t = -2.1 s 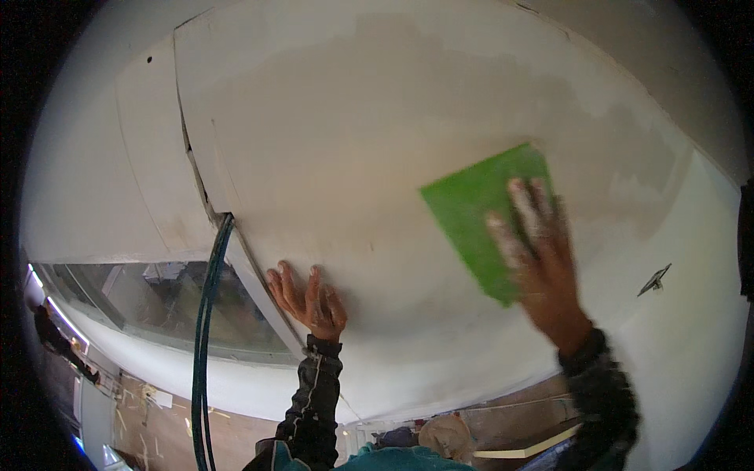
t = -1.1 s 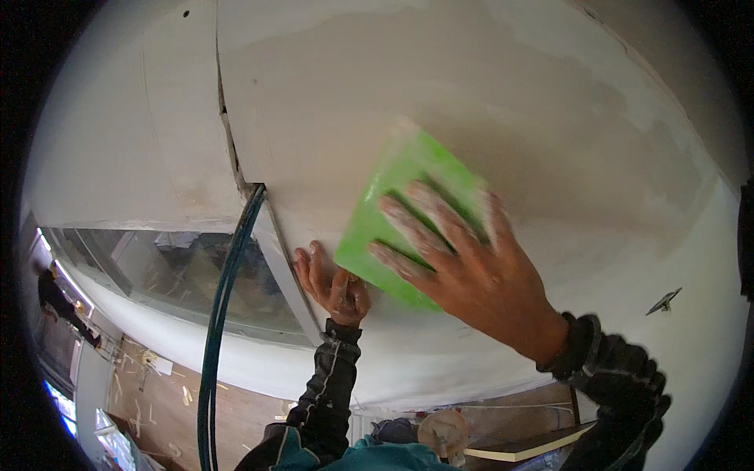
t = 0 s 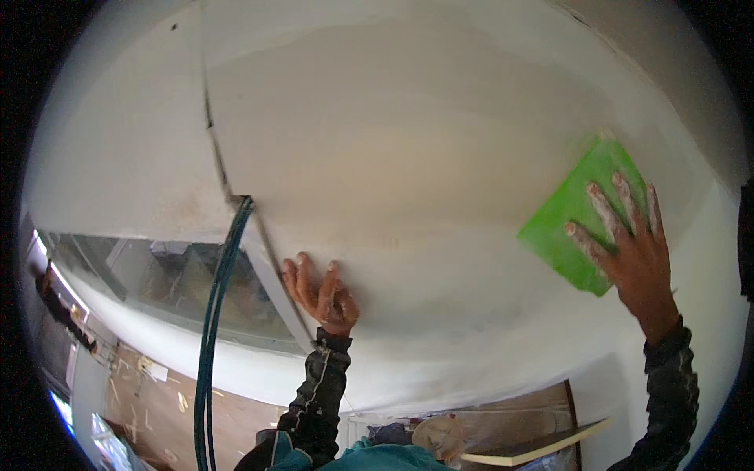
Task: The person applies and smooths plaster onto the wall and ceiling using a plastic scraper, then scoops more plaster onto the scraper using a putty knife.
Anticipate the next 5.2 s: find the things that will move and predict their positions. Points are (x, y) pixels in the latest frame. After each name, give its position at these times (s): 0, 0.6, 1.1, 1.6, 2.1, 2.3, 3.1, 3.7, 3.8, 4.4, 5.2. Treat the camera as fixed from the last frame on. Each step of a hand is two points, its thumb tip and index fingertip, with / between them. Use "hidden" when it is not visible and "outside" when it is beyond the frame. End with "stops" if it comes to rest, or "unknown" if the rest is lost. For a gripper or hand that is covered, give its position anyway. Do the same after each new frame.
green plastic scraper: (586, 214) (386, 181) (295, 175) (495, 184) (536, 206) (462, 180) (446, 171) (551, 191) (536, 185) (543, 184) (631, 208)
right hand: (592, 248)/(573, 222) (410, 226)/(364, 214) (329, 214)/(300, 192) (508, 224)/(471, 210) (554, 239)/(523, 215) (488, 225)/(448, 208) (467, 218)/(427, 205) (569, 221)/(536, 204) (559, 216)/(525, 204) (559, 221)/(529, 204) (645, 225)/(621, 209)

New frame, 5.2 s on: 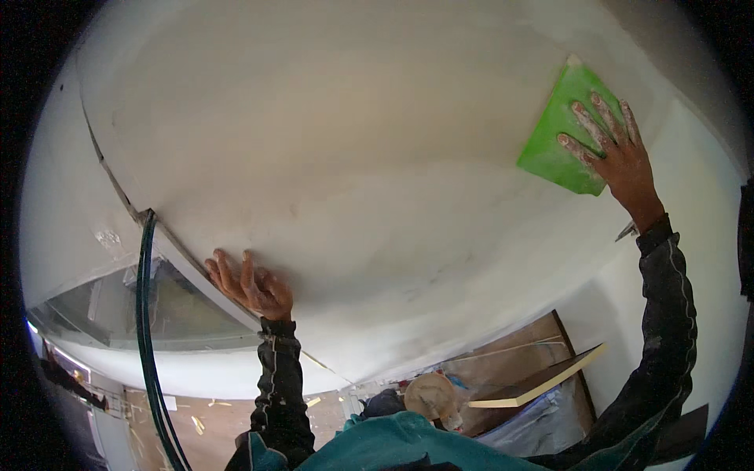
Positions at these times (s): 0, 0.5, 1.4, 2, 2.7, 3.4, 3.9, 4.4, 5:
green plastic scraper: (571, 130) (541, 127) (599, 161) (487, 354) (599, 237) (605, 172) (626, 163) (638, 182) (637, 178)
left hand: (268, 275)/(247, 249) (265, 276)/(247, 252) (273, 277)/(248, 250) (271, 268)/(235, 252) (378, 263)/(317, 231) (371, 279)/(317, 245) (362, 275)/(323, 244) stops
right hand: (592, 148)/(558, 133) (559, 140)/(524, 136) (610, 184)/(597, 159) (496, 370)/(491, 360) (587, 250)/(592, 241) (597, 199)/(620, 176) (616, 180)/(631, 162) (623, 197)/(641, 179) (625, 195)/(640, 177)

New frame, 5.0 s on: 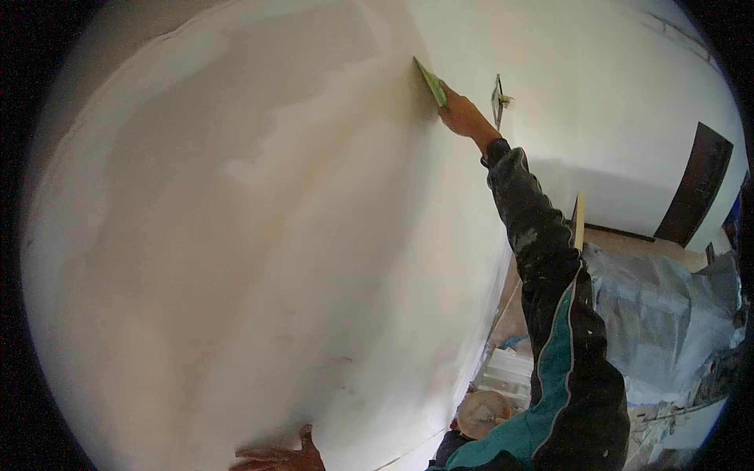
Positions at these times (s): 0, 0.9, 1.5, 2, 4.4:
green plastic scraper: (430, 84) (374, 134) (390, 127) (477, 325) (371, 114)
left hand: (304, 431)/(252, 452) (303, 433)/(244, 457) (294, 427)/(236, 456) (389, 317)/(373, 281) (284, 430)/(248, 428)
right hand: (436, 114)/(433, 80) (396, 168)/(386, 120) (410, 166)/(397, 128) (479, 338)/(479, 324) (405, 151)/(378, 104)

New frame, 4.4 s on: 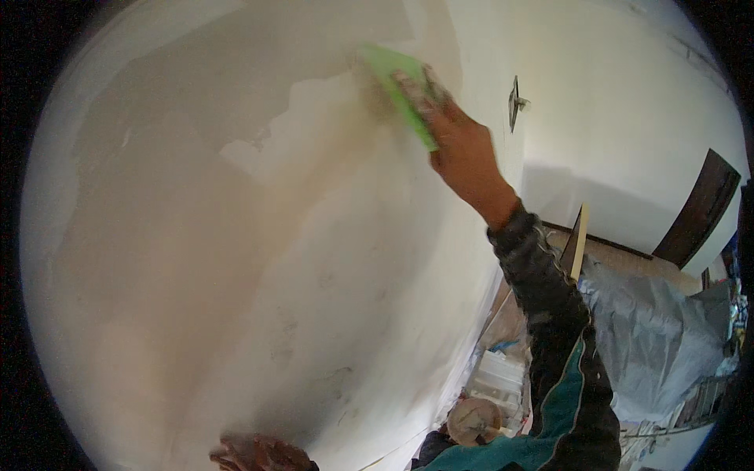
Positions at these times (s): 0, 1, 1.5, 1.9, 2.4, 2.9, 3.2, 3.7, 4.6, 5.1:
green plastic scraper: (401, 89) (366, 84) (348, 115) (422, 98) (346, 211) (350, 191) (400, 94) (335, 237) (375, 69) (360, 222)
left hand: (271, 436)/(232, 432) (268, 439)/(238, 443) (262, 434)/(252, 424) (257, 450)/(237, 438) (268, 444)/(249, 435) (262, 439)/(249, 431) (267, 439)/(260, 433) (268, 445)/(260, 437) (266, 444)/(261, 436) (265, 445)/(254, 437)
right hand: (434, 137)/(412, 79) (394, 136)/(373, 68) (379, 155)/(335, 117) (432, 147)/(423, 85) (387, 232)/(328, 188) (378, 215)/(324, 198) (419, 132)/(411, 77) (370, 264)/(311, 244) (394, 113)/(379, 53) (401, 250)/(337, 237)

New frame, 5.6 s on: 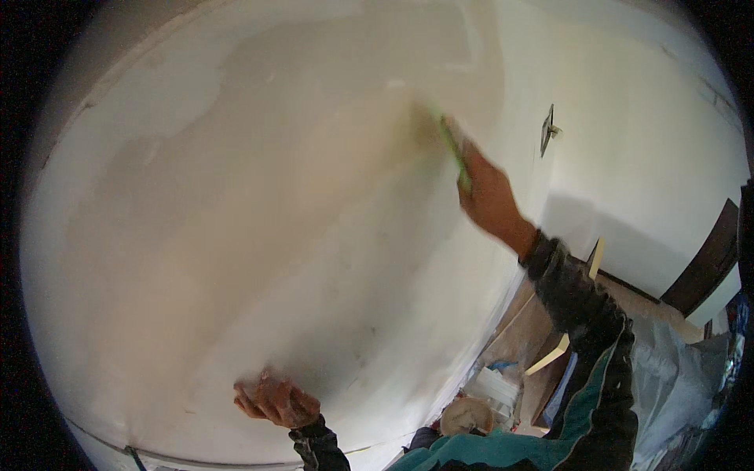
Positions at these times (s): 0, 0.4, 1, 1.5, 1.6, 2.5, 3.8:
green plastic scraper: (455, 151) (381, 175) (451, 100) (483, 63) (479, 60) (486, 115) (505, 149)
right hand: (467, 181)/(454, 127) (403, 217)/(382, 153) (471, 133)/(445, 99) (493, 92)/(490, 59) (482, 88)/(480, 53) (503, 141)/(480, 110) (511, 176)/(505, 138)

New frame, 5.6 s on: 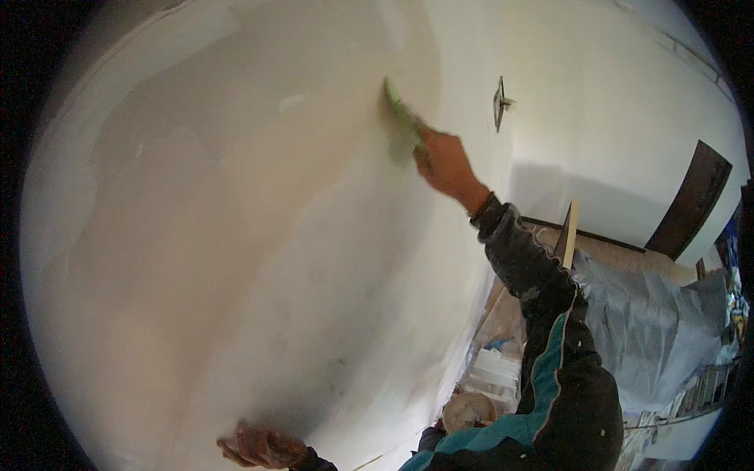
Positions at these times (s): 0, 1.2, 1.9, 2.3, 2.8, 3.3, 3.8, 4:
green plastic scraper: (403, 113) (465, 387) (411, 401) (378, 383) (392, 387) (405, 386) (458, 407) (446, 405)
metal putty knife: hidden hidden hidden (483, 413) (464, 382) (479, 385) (487, 362) (471, 396)
left hand: (258, 450)/(245, 438) (453, 412)/(452, 403) (392, 414)/(395, 399) (383, 410)/(362, 393) (385, 414)/(365, 396) (404, 414)/(398, 398) (424, 414)/(437, 398) (400, 405)/(420, 388)
right hand: (419, 152)/(413, 115) (477, 403)/(475, 394) (450, 394)/(449, 388) (489, 419)/(487, 412) (493, 403)/(482, 388) (509, 400)/(497, 391) (513, 375)/(512, 366) (508, 385)/(502, 382)

